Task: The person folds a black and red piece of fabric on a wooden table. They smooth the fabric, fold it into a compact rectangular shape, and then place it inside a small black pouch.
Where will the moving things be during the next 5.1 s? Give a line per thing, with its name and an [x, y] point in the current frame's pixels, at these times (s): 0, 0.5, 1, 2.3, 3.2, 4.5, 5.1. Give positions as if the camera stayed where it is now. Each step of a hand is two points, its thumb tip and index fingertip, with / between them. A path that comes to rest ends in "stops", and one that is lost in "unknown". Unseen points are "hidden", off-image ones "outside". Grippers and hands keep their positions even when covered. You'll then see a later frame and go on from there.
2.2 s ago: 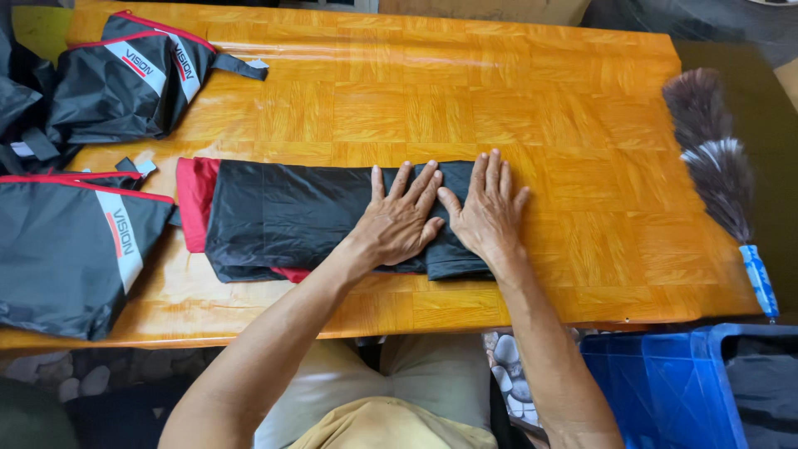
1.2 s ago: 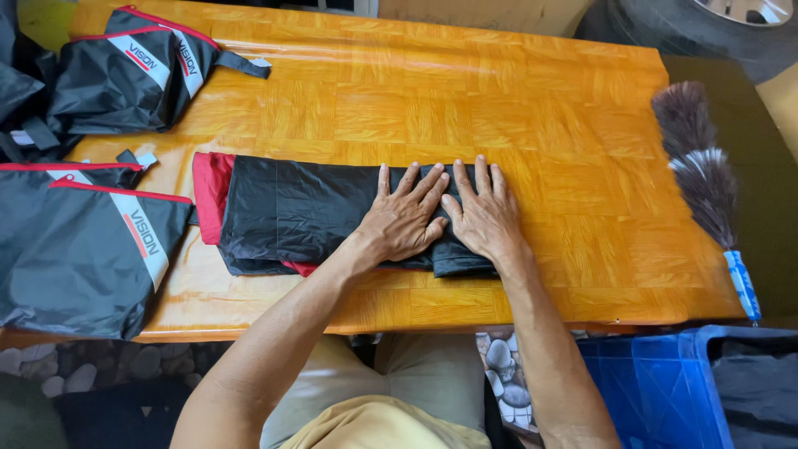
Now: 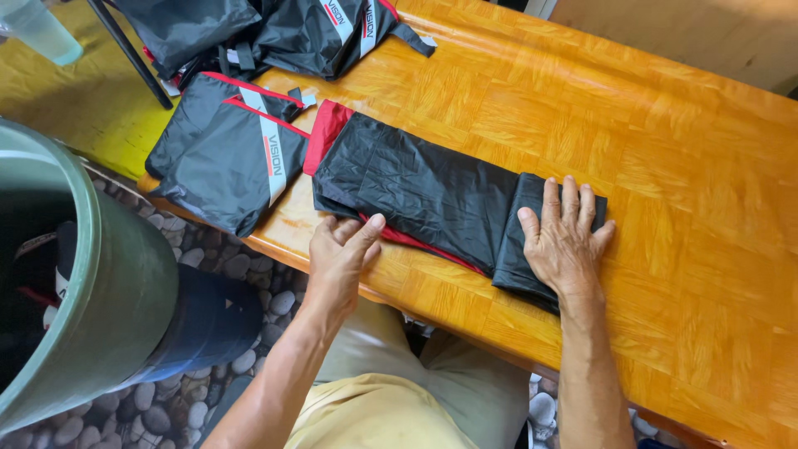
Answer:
black and red fabric: [449, 206] [455, 201] [481, 217] [502, 222] [501, 219] [503, 222] [496, 214]
left hand: [383, 215]/[338, 222] [416, 176]/[381, 171] [401, 215]/[404, 134] [513, 211]/[531, 179] [510, 242]/[524, 183] [522, 233]/[532, 185] [493, 223]/[521, 183]
right hand: [523, 210]/[549, 183] [524, 207]/[550, 181] [525, 208]/[552, 182] [529, 208]/[554, 180] [531, 203]/[558, 173] [536, 213]/[600, 188] [635, 246]/[565, 196]

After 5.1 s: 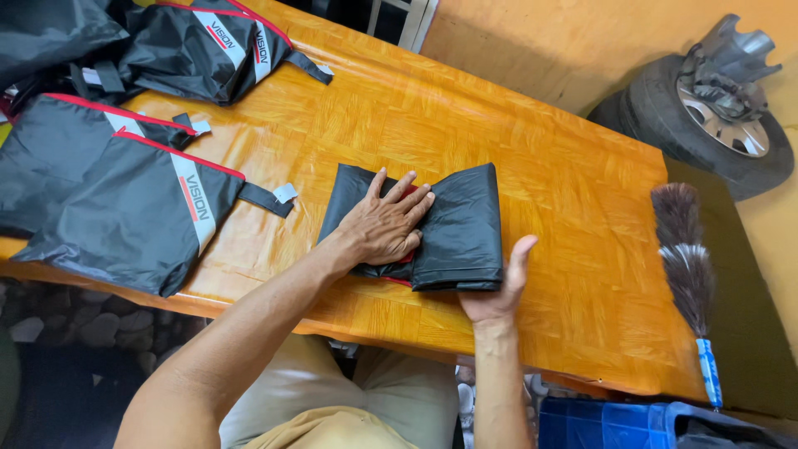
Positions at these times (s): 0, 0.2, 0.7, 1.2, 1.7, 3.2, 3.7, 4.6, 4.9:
black and red fabric: [418, 227] [403, 222] [383, 217] [364, 224] [363, 233] [444, 179] [440, 189] stops
left hand: [415, 236]/[433, 197] [417, 235]/[427, 195] [400, 258]/[406, 223] [395, 271]/[406, 232] [320, 268]/[322, 245] [418, 182]/[414, 147] [413, 161]/[409, 147] [425, 174]/[414, 153] [427, 176]/[417, 153]
right hand: [532, 240]/[473, 205] [520, 209]/[457, 180] [422, 148]/[407, 152] [356, 155]/[364, 169] [353, 164]/[364, 177] [467, 156]/[479, 156] [494, 151]/[480, 172] [505, 148]/[498, 163] [427, 159]/[432, 155]

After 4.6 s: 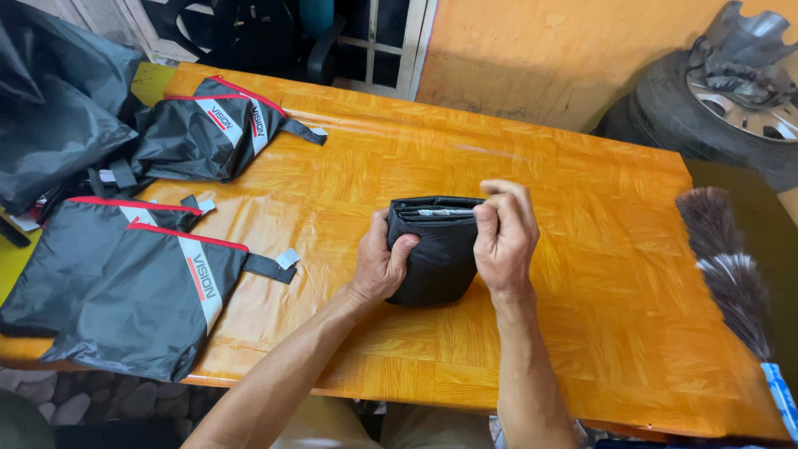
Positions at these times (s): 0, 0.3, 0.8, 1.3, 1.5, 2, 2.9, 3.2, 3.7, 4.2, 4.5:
black and red fabric: [434, 249] [428, 250] [421, 253] [438, 254] [434, 254] [397, 226] [376, 192] [371, 188] [367, 192] [367, 205] [399, 242]
left hand: [412, 232]/[401, 211] [415, 233]/[404, 210] [409, 233]/[404, 210] [413, 237]/[408, 225] [400, 226]/[397, 215] [364, 194]/[365, 173] [317, 186]/[303, 165] [311, 191]/[294, 170] [307, 183]/[307, 174] [296, 180]/[304, 172] [353, 197]/[353, 187]
right hand: [484, 202]/[483, 215] [404, 225]/[411, 219] [387, 230]/[409, 220] [375, 200]/[391, 204] [360, 187]/[383, 191] [375, 228]/[380, 200] [372, 223]/[386, 217] [362, 231]/[374, 214] [364, 251]/[371, 237] [392, 247]/[394, 220] [415, 214]/[429, 231]

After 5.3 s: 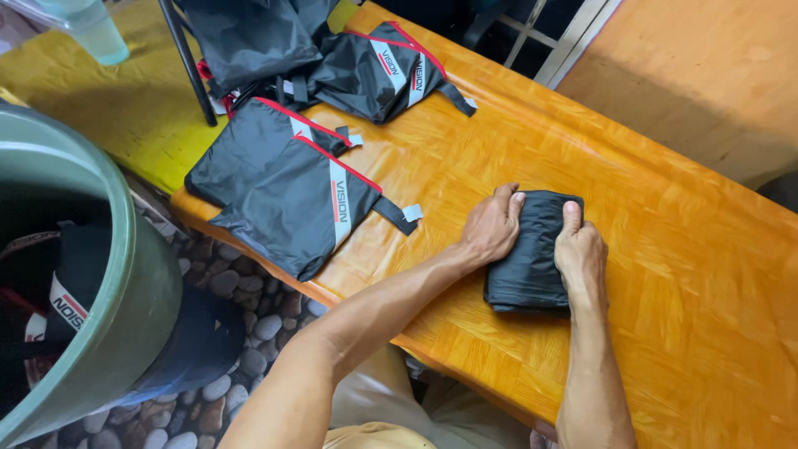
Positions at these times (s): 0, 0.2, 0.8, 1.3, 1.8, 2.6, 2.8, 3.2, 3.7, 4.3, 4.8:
black and red fabric: [534, 252] [533, 251] [543, 255] [553, 286] [555, 357] [616, 332] [639, 342] [692, 355] [634, 359] [636, 361] [649, 337]
black VISION pouch with red zipper: [302, 206] [302, 206] [295, 213] [394, 210] [545, 201] [541, 236] [541, 236] [524, 229] [496, 231] [495, 233] [531, 239]
left hand: [521, 192]/[518, 184] [519, 192]/[517, 184] [520, 197]/[521, 184] [541, 232]/[544, 220] [563, 283]/[566, 267] [603, 282]/[600, 261] [619, 285]/[613, 266] [628, 248]/[580, 224] [539, 262]/[526, 252] [556, 241]/[581, 232] [579, 256]/[588, 252]
right hand: [574, 203]/[571, 231] [573, 204]/[574, 229] [348, 206]/[367, 183] [462, 192]/[465, 186] [580, 251]/[594, 241] [637, 343]/[700, 312] [575, 349]/[627, 306] [683, 354]/[717, 311] [654, 348]/[648, 323] [664, 356]/[673, 317] [642, 331]/[649, 289]

